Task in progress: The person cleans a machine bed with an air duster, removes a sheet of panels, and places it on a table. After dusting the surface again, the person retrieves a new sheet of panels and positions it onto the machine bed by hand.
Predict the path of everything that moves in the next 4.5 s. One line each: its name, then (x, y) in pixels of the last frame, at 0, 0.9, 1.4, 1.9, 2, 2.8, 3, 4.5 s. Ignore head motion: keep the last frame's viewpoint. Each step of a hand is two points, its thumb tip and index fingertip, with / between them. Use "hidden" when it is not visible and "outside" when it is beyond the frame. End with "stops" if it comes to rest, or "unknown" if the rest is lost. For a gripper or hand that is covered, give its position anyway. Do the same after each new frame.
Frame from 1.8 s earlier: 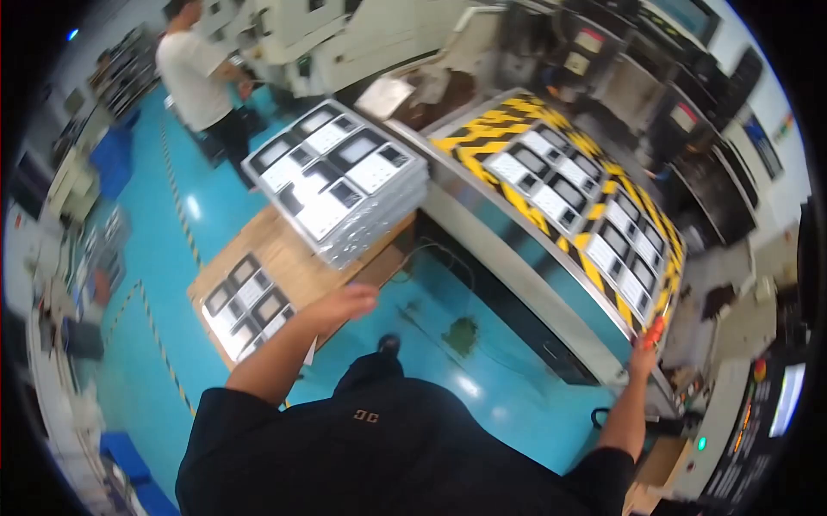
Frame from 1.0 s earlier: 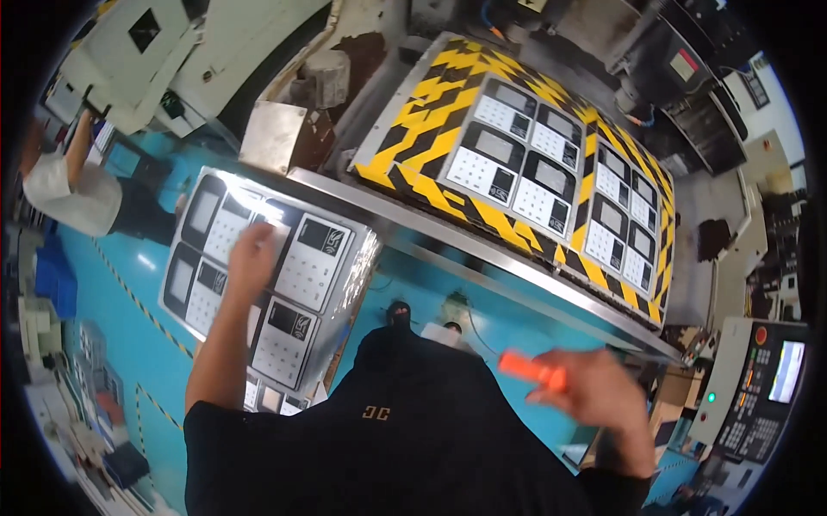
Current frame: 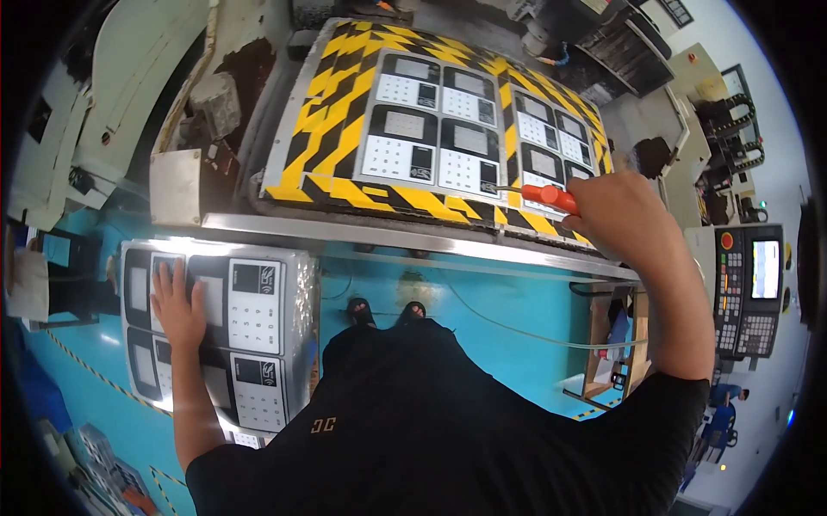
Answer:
orange air duster gun: (550, 197) (666, 239) (619, 206) (615, 159) (578, 144) (621, 254) (611, 223) (581, 224)
left hand: (195, 285)/(177, 262) (176, 296)/(156, 286) (179, 315)/(162, 315) (177, 321)/(159, 321) (179, 326)/(160, 325) (177, 316)/(159, 314) (177, 320)/(160, 319) (181, 318)/(161, 321)
right hand: (575, 225)/(588, 206) (650, 261)/(655, 256) (585, 225)/(595, 225) (587, 171)/(593, 177) (549, 159)/(559, 162) (589, 286)/(598, 269) (571, 245)/(576, 232) (546, 258)/(549, 239)

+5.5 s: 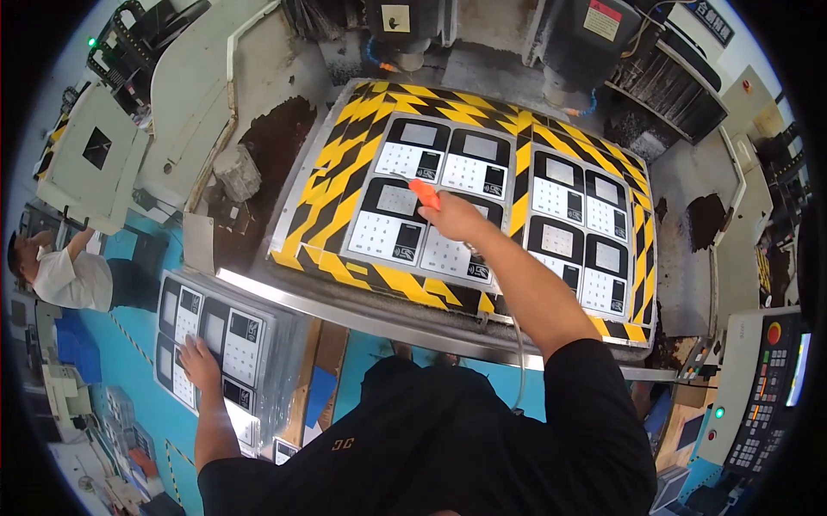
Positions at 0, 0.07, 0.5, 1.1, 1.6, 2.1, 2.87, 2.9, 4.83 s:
orange air duster gun: (425, 195) (438, 170) (545, 238) (580, 376) (632, 303) (664, 372) stops
sheet of four keypad panels: (437, 191) (437, 191) (437, 191) (437, 191) (437, 191) (437, 191) (432, 191) (434, 191) (388, 199)
sheet of four keypad panels: (583, 230) (583, 230) (583, 230) (583, 230) (583, 230) (583, 230) (583, 232) (585, 234) (188, 462)
left hand: (199, 340)/(187, 335) (200, 343)/(188, 338) (199, 339)/(186, 334) (190, 334)/(182, 333) (192, 337)/(182, 332) (189, 334)/(180, 332) (348, 241)/(335, 232) (349, 241)/(335, 233) (288, 238)/(296, 222)
right hand: (424, 205)/(441, 196) (427, 187)/(444, 187) (525, 251)/(538, 249) (577, 392)/(594, 377) (618, 315)/(629, 312) (708, 335)/(705, 340) (629, 287)/(628, 301) (628, 286)/(628, 299) (528, 354)/(526, 352)

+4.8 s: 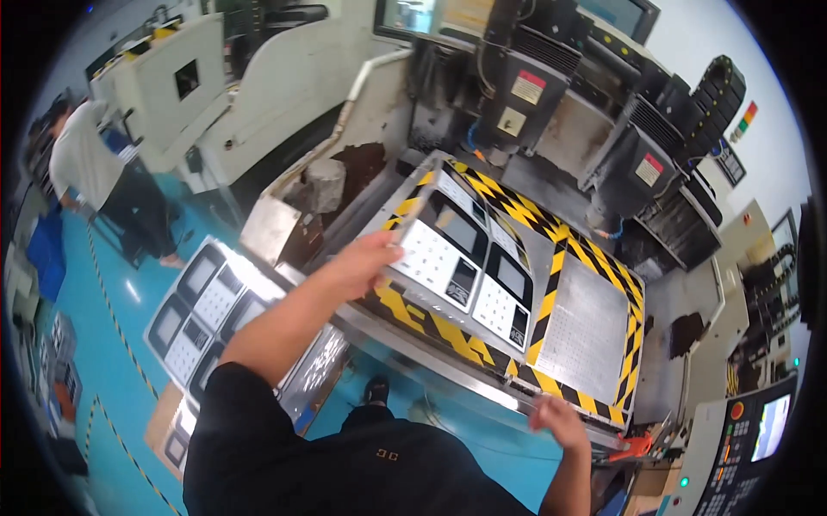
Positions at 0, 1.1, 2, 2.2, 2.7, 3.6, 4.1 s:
orange air duster gun: (634, 448) (478, 424) (438, 502) (456, 494) (428, 497) (519, 382) (580, 426)
sheet of four keypad panels: (476, 254) (201, 449) (224, 450) (228, 458) stops
left hand: (397, 254)/(402, 244) (210, 509)/(209, 503) (234, 498)/(230, 499) (211, 447)/(209, 441) (255, 366)/(259, 351) (259, 312)/(253, 287) (254, 308)/(250, 286)
right hand: (544, 404)/(539, 405) (493, 429)/(486, 411) (431, 506)/(447, 515) (449, 508)/(464, 511) (427, 515)/(435, 503) (521, 398)/(538, 395) (582, 438)/(596, 443)

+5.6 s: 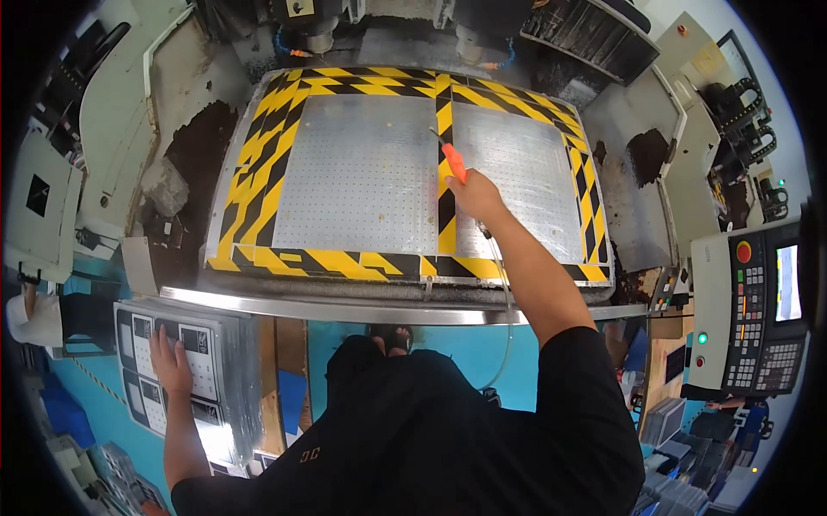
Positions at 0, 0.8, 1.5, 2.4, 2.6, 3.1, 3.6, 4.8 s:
orange air duster gun: (455, 164) (592, 294) (341, 232) (370, 161) (509, 159) (365, 209) (432, 171) (572, 333)
left hand: (175, 342)/(161, 326) (173, 340)/(161, 325) (180, 347)/(162, 329) (179, 345)/(162, 326) (177, 349)/(160, 332) (177, 342)/(161, 325) (161, 457)/(156, 450) (176, 430)/(165, 423)
right hand: (458, 170)/(473, 179) (582, 308)/(594, 314) (364, 244)/(378, 237) (389, 177)/(401, 179) (497, 173)/(511, 182) (379, 224)/(389, 216) (431, 182)/(444, 188) (485, 326)/(488, 329)

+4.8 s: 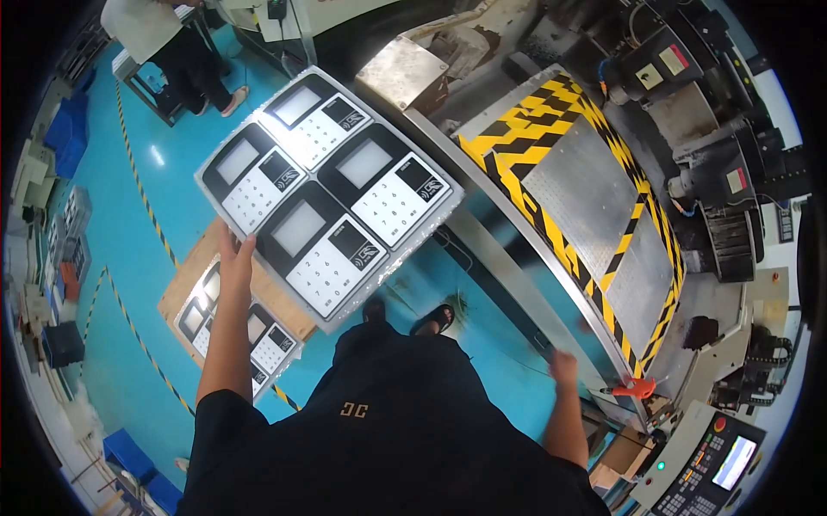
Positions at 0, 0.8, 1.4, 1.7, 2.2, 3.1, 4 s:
sheet of four keypad panels: (320, 184) (316, 189) (321, 186) (318, 196) (369, 194) (652, 269) (647, 263)
sheet of four keypad panels: hidden hidden hidden hidden (254, 169) (500, 197) (602, 183)
left hand: (252, 234)/(234, 217) (251, 263)/(230, 248) (249, 256)/(245, 247) (239, 256)/(257, 244) (229, 257)/(241, 230) (436, 151)/(434, 146) (571, 143)/(566, 144)
right hand: (568, 352)/(565, 356) (463, 187)/(461, 193) (465, 173)/(463, 169) (471, 188)/(463, 175) (511, 256)/(486, 220) (674, 311)/(672, 310) (623, 258)/(625, 253)

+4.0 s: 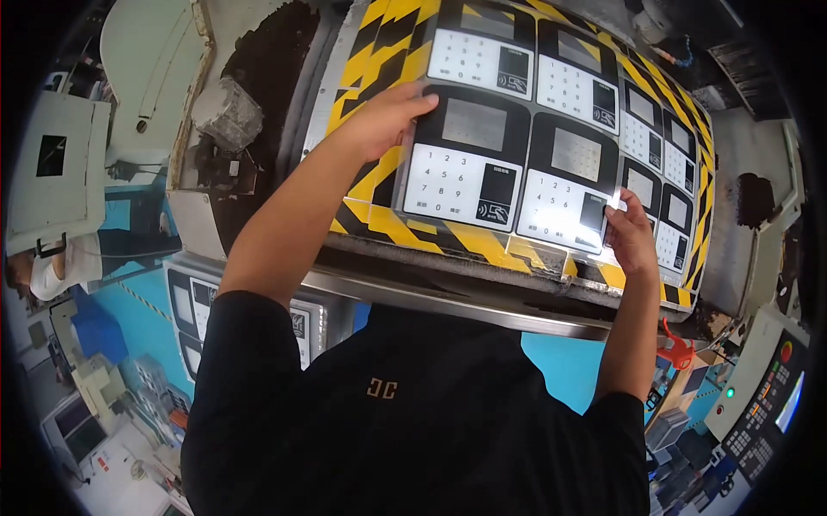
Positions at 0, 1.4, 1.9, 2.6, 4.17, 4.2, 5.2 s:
sheet of four keypad panels: (527, 116) (517, 130) stops
right hand: (610, 207)/(614, 191) (592, 210)/(595, 196) (593, 210)/(595, 195) (592, 211)/(595, 198) (561, 209)/(599, 178) (560, 209)/(599, 178) (622, 235)/(649, 203)

